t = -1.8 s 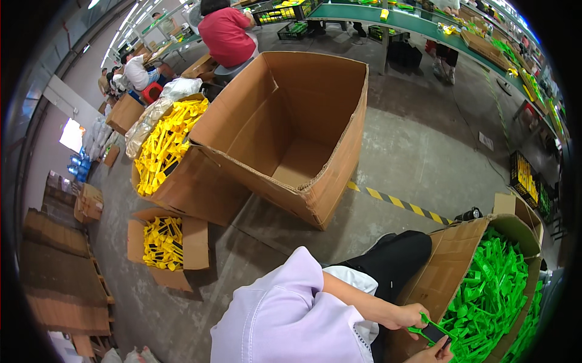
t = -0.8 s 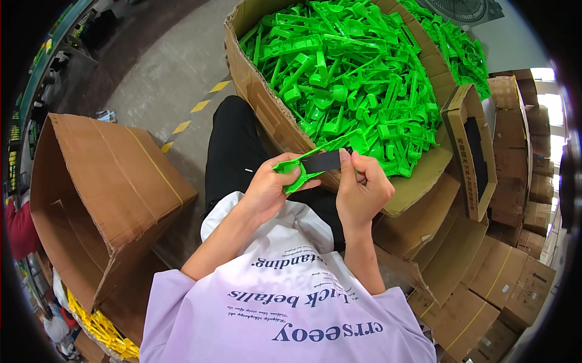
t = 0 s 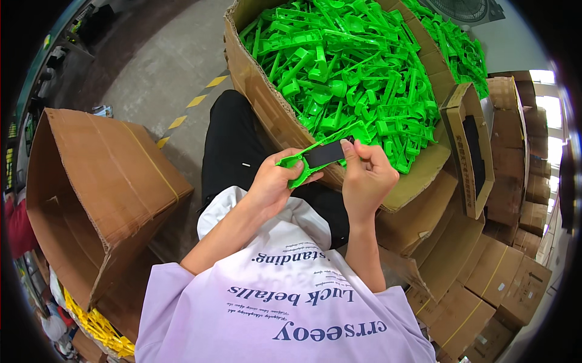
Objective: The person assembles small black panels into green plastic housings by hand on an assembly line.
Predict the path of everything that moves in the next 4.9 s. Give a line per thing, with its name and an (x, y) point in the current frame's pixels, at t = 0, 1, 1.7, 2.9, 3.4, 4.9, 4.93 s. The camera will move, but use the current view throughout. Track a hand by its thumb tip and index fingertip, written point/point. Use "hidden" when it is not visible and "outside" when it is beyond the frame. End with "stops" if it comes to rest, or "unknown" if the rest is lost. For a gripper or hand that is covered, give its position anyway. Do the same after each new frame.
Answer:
green plastic housing: (317, 156) (334, 144) (338, 145) hidden hidden hidden hidden
small black rectangular panel: (327, 153) (337, 143) (341, 143) hidden hidden hidden hidden
left hand: (304, 161)/(312, 156) (314, 151)/(319, 142) (323, 152)/(320, 152) (330, 127)/(319, 116) (256, 127)/(235, 100) (258, 145)/(235, 104) (258, 145)/(235, 104)
right hand: (347, 142)/(351, 151) (353, 131)/(379, 136) (357, 131)/(382, 136) (452, 207)/(451, 199) (435, 154)/(434, 147) (381, 126)/(380, 124) (381, 127)/(380, 125)

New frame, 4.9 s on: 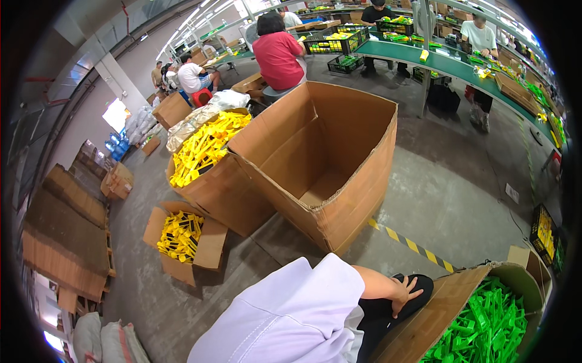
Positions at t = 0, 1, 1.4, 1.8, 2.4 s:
left hand: (392, 319)/(422, 289) outside outside outside outside

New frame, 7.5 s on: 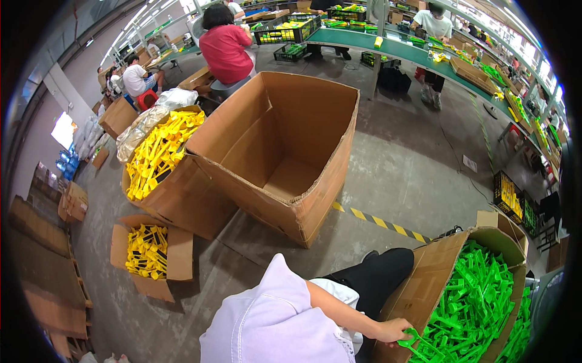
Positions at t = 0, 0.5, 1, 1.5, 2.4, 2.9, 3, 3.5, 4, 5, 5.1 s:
green plastic housing: (419, 346) (423, 328) (420, 329) (418, 327) (421, 330) (421, 329) (421, 330) (419, 332) (416, 321) (420, 342) (421, 342)
small black rectangular panel: hidden (477, 337) (458, 331) (434, 332) (428, 333) (426, 332) (426, 331) (424, 335) (421, 324) (423, 344) (424, 344)
left hand: (413, 339)/(411, 342) (416, 315)/(412, 320) (413, 318)/(411, 322) (412, 319)/(408, 321) (415, 321)/(413, 326) (414, 322)/(413, 327) (414, 322)/(414, 327) (413, 323)/(413, 327) (409, 315)/(408, 316) (417, 336)/(413, 335) (417, 336)/(413, 335)

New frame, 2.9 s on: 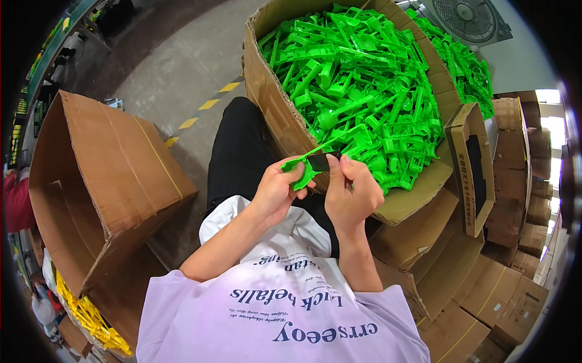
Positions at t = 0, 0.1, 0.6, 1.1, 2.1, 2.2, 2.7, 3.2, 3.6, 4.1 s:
green plastic housing: (318, 161) (318, 161) (323, 161) (304, 157) (343, 157) (343, 156) (347, 149) (353, 157) hidden hidden
small black rectangular panel: (323, 162) (322, 163) (331, 157) (313, 152) (348, 156) (348, 155) (352, 149) hidden hidden hidden
left hand: (303, 161)/(312, 162) (303, 161)/(312, 162) (303, 162)/(310, 162) (293, 158)/(293, 160) (331, 159)/(325, 162) (331, 160)/(326, 162) (335, 158)/(330, 158) (360, 170)/(357, 163) (371, 164)/(367, 147) (362, 182)/(358, 176)
right hand: (334, 156)/(342, 168) (333, 157)/(341, 171) (348, 145)/(353, 152) (342, 146)/(346, 146) (368, 146)/(386, 156) (369, 146)/(386, 156) (367, 147)/(376, 135) (394, 147)/(393, 134) (430, 193)/(434, 188) (448, 191)/(451, 189)

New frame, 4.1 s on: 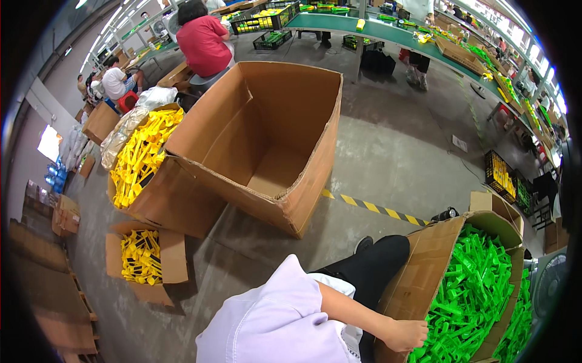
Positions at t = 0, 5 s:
left hand: (409, 350)/(411, 345) (415, 328)/(418, 319)

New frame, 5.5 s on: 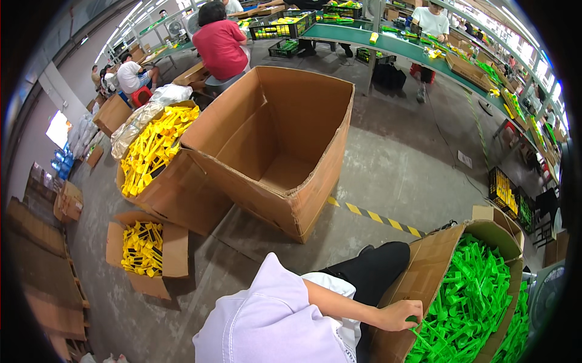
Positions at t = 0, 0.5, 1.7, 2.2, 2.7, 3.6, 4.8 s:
green plastic housing: (421, 336) (424, 333) (411, 323) (414, 328) (416, 329) (416, 329) (411, 336)
small black rectangular panel: hidden hidden (443, 335) (425, 333) (424, 334) (421, 332) (414, 338)
left hand: (414, 327)/(416, 322) (416, 322)/(421, 313) (409, 313)/(408, 314) (411, 321)/(409, 323) (408, 321)/(406, 324) (407, 322)/(405, 325) (408, 329)/(404, 328)

